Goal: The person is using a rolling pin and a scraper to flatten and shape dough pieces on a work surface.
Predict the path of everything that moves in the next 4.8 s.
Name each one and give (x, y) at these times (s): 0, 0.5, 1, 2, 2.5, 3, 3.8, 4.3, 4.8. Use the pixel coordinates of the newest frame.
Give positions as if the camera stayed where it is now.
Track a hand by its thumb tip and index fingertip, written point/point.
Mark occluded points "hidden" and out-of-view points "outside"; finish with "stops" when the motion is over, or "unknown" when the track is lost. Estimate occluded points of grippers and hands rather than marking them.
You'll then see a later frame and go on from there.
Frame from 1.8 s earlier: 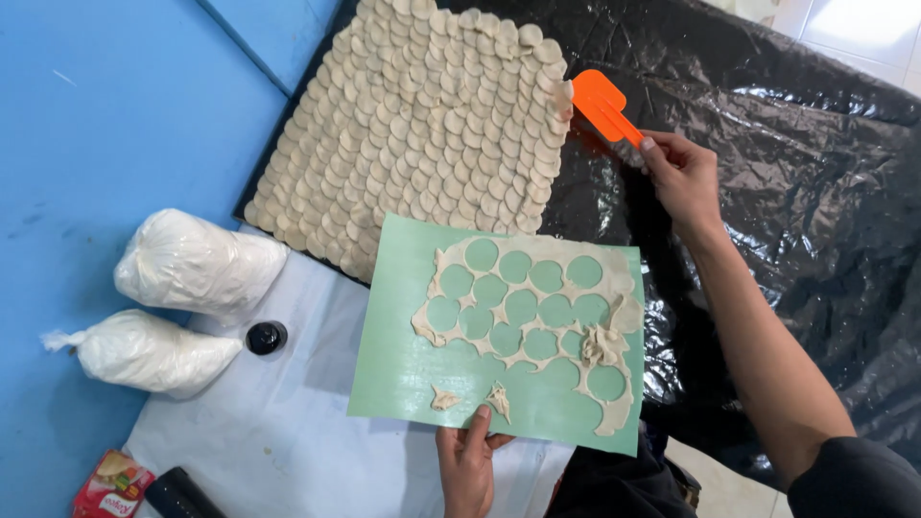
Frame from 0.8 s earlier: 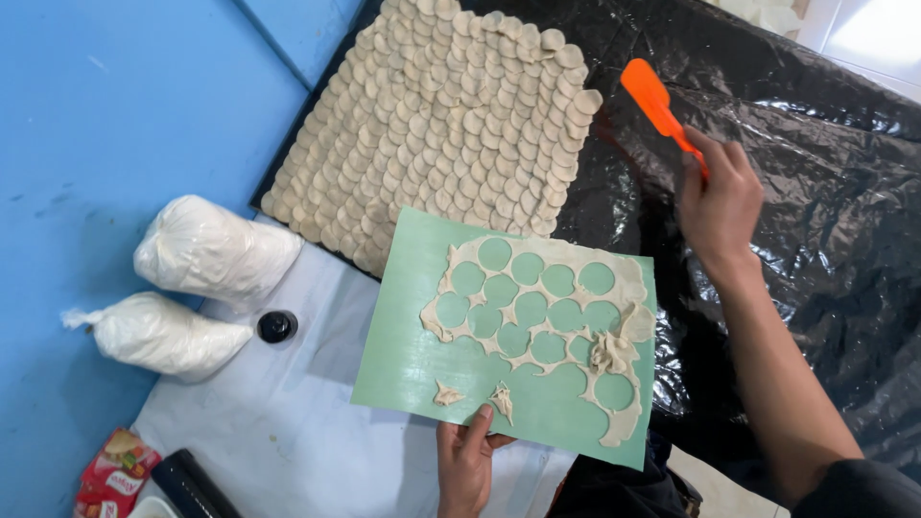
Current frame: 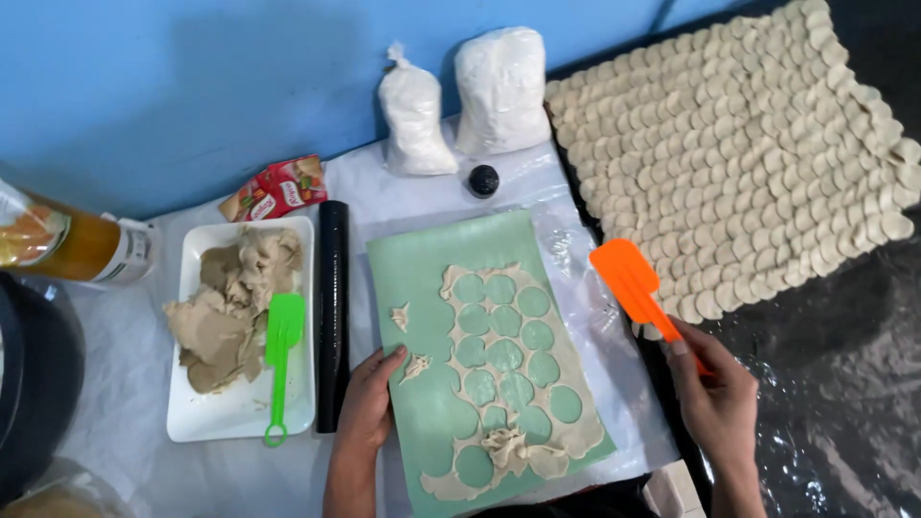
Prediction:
orange spatula: (640, 299) (558, 300) (570, 301) (569, 304) (529, 338) (519, 289) (459, 390) (519, 342) (594, 257)
green plastic sheet: (486, 357) (467, 310) (460, 291) (458, 282) (459, 271) (463, 267) (466, 259) (469, 263) (474, 272)
beige dough scraps: (507, 381) (489, 330) (483, 313) (480, 311) (475, 305) (464, 301) (467, 299) (491, 284) (491, 289)
left hand: (401, 350)/(416, 343) (386, 325)/(389, 302) (446, 437)/(382, 391) (394, 427)/(372, 392) (399, 417)/(375, 383) (406, 414)/(381, 380) (410, 410)/(382, 373) (413, 411)/(388, 373) (402, 401)/(390, 374)
right hand: (677, 345)/(677, 324) (598, 337)/(595, 314) (604, 336)/(605, 323) (609, 350)/(589, 309) (592, 399)/(558, 345) (576, 346)/(555, 308) (499, 398)/(488, 378) (560, 361)/(563, 400) (614, 298)/(616, 282)

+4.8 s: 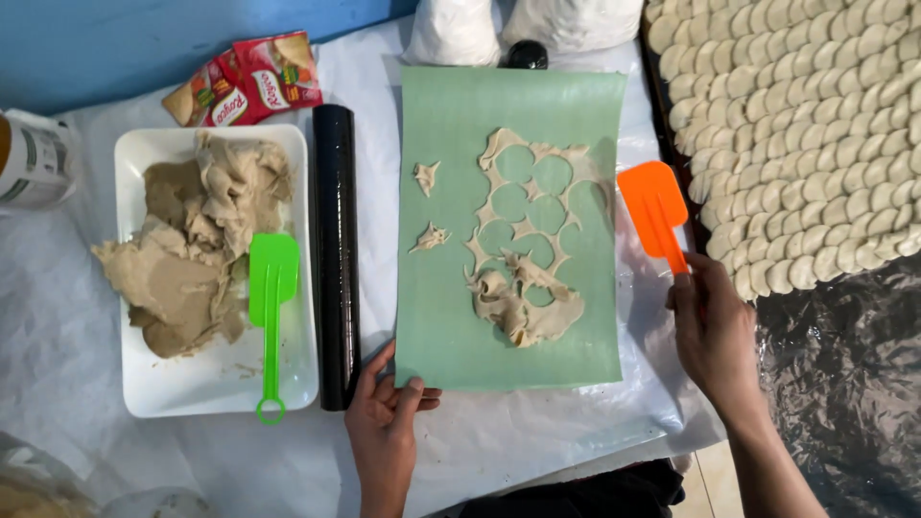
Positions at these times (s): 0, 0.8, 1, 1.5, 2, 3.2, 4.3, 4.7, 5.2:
orange spatula: (662, 226) (612, 170) (551, 238) (517, 195) (456, 200) (545, 310) (538, 338) (520, 238) (511, 273)
beige dough scraps: (527, 252) (527, 250) (519, 265) (518, 277) (511, 281) (498, 301) (495, 290) (494, 303) (500, 315)
right hand: (684, 277)/(684, 258) (641, 212)/(642, 186) (595, 263)/(587, 237) (562, 216)/(554, 195) (502, 197)/(483, 185) (621, 372)/(573, 324) (612, 429)/(561, 362) (591, 249)/(571, 227) (579, 246)/(551, 239)

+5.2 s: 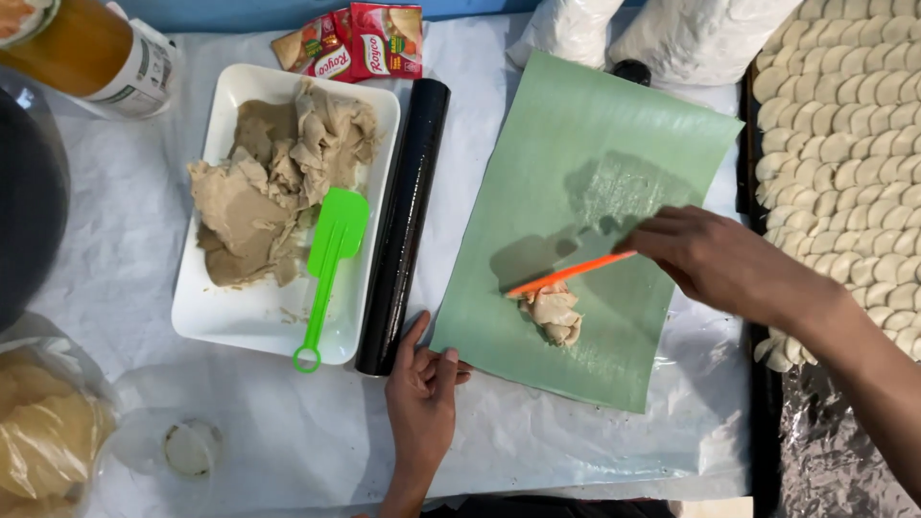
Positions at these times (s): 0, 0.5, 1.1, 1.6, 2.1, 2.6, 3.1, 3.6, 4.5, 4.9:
orange spatula: (570, 272) (572, 259) (587, 280) (631, 324) (621, 329) (611, 298) (727, 248) (829, 213) (814, 209) (814, 209)
green plastic sheet: (578, 233) (586, 237) (589, 238) (588, 228) (599, 225) (592, 224) (576, 230) stops
beige dough scraps: (551, 309) (555, 313) (571, 330) (564, 305) (573, 292) (583, 299) (590, 293) stops
black rolling pin: (403, 226) (403, 226) (403, 226) (403, 226) (403, 226) (403, 226) (415, 196) (434, 237) (569, 310) (566, 284)
left hand: (453, 354)/(429, 315) (453, 356)/(433, 321) (456, 357)/(439, 322) (462, 354)/(444, 317) (474, 355)/(457, 317) (489, 366)/(468, 330) (434, 297)/(395, 256) (462, 325)/(425, 302) (518, 332)/(523, 273) (545, 259)/(518, 202)
right hand: (648, 260)/(619, 247) (676, 261)/(621, 237) (682, 257)/(615, 244) (719, 319)/(669, 290) (661, 341)/(672, 328) (644, 312)/(664, 324) (729, 307)/(761, 287) (769, 287)/(830, 256) (613, 313)/(632, 267) (613, 250)/(633, 201)

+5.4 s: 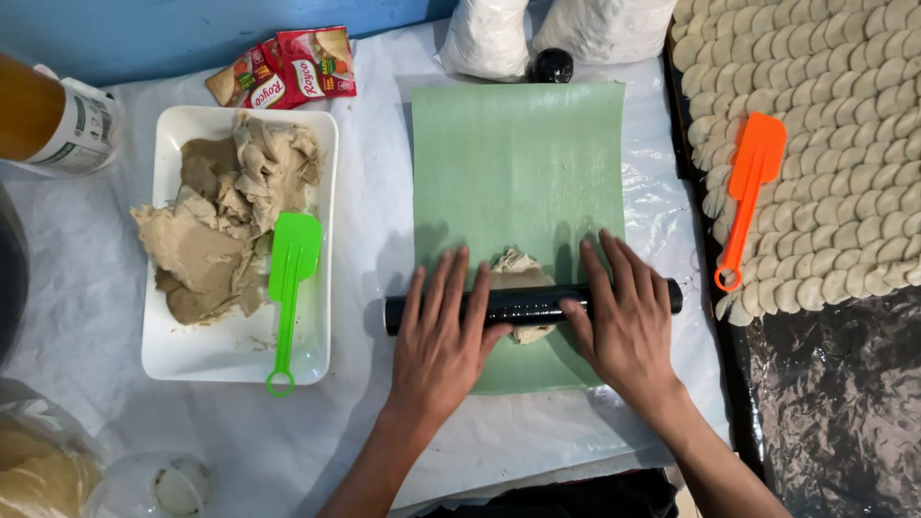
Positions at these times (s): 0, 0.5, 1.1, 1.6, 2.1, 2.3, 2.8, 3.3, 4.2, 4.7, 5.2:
green plastic sheet: (518, 235) (518, 235) (518, 235) (518, 235) (518, 235) (518, 235) (518, 235) (518, 235) (498, 248) (478, 243) (478, 243)
beige dough scraps: (521, 285) (521, 285) (521, 285) (521, 285) (521, 285) (521, 285) (521, 285) (521, 285) (496, 305) (477, 315) (477, 315)
black rolling pin: (532, 307) (532, 279) (530, 238) (532, 265) (536, 330) (537, 329) (540, 333) (540, 344) (492, 335) (482, 354) (485, 350)
left hand: (508, 326)/(478, 259) (478, 306)/(483, 258) (501, 210)/(459, 146) (497, 292)/(483, 245) (498, 357)/(488, 308) (500, 356)/(491, 308) (497, 358)/(492, 312) (493, 370)/(485, 323) (456, 366)/(437, 324) (451, 386)/(429, 345) (463, 378)/(449, 333)
right hand: (562, 298)/(591, 239) (560, 278)/(583, 222) (568, 168)/(592, 125) (580, 251)/(593, 210) (576, 333)/(591, 287) (575, 333)/(589, 284) (583, 351)/(600, 296) (581, 393)/(586, 364) (568, 398)/(527, 375) (561, 376)/(554, 351) (544, 350)/(548, 303)

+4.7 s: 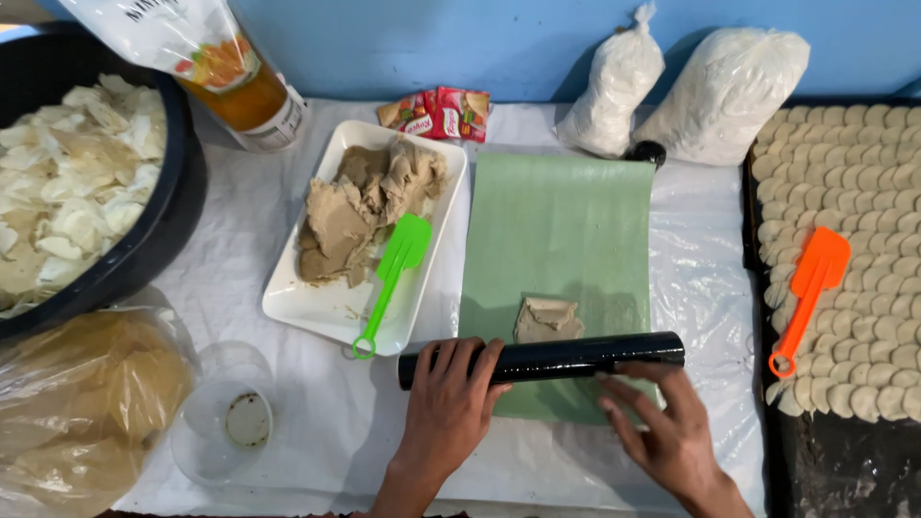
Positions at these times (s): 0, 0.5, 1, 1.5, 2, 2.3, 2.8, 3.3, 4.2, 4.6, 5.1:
black rolling pin: (543, 360) (544, 364) (553, 362) (549, 380) (550, 363) (550, 353) (554, 334) (556, 369) (561, 339) (564, 301) (566, 332)
left hand: (507, 386)/(498, 344) (517, 384)/(516, 340) (513, 394)/(517, 341) (511, 396)/(510, 353) (516, 381)/(513, 342) (527, 362)/(510, 310) (530, 322)/(506, 268) (497, 383)/(508, 348) (530, 346)/(509, 294) (543, 254)/(508, 202) (530, 357)/(518, 315)
right hand: (604, 406)/(603, 379) (592, 381)/(604, 340) (588, 390)/(612, 334) (601, 412)/(601, 361) (596, 393)/(606, 339) (586, 364)/(603, 304) (596, 320)/(620, 266) (598, 409)/(606, 357) (592, 352)/(604, 301) (599, 253)/(619, 207) (600, 307)/(609, 263)

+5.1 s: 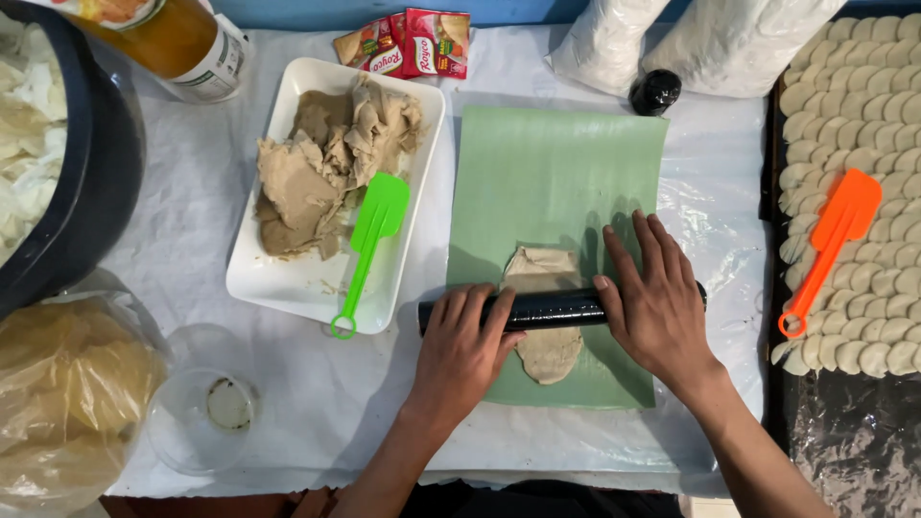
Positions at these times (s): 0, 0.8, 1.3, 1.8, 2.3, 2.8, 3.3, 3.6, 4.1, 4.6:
black rolling pin: (561, 308) (563, 251) (563, 297) (560, 305) (561, 312) (561, 278) (563, 235) (566, 251) (560, 307) (562, 248)
left hand: (521, 336)/(507, 290) (518, 275)/(515, 230) (505, 346)/(508, 300) (498, 325)/(505, 278) (483, 349)/(500, 305) (532, 269)/(501, 212) (538, 196)/(508, 154) (521, 278)/(514, 228) (520, 331)/(509, 279) (536, 202)/(496, 138)
right hand: (600, 278)/(612, 227) (606, 224)/(625, 180) (599, 325)/(623, 265) (591, 328)/(615, 271) (596, 339)/(615, 289) (587, 260)/(617, 201) (589, 160)/(600, 110) (595, 170)/(604, 133) (585, 327)/(602, 274) (589, 194)/(617, 136)

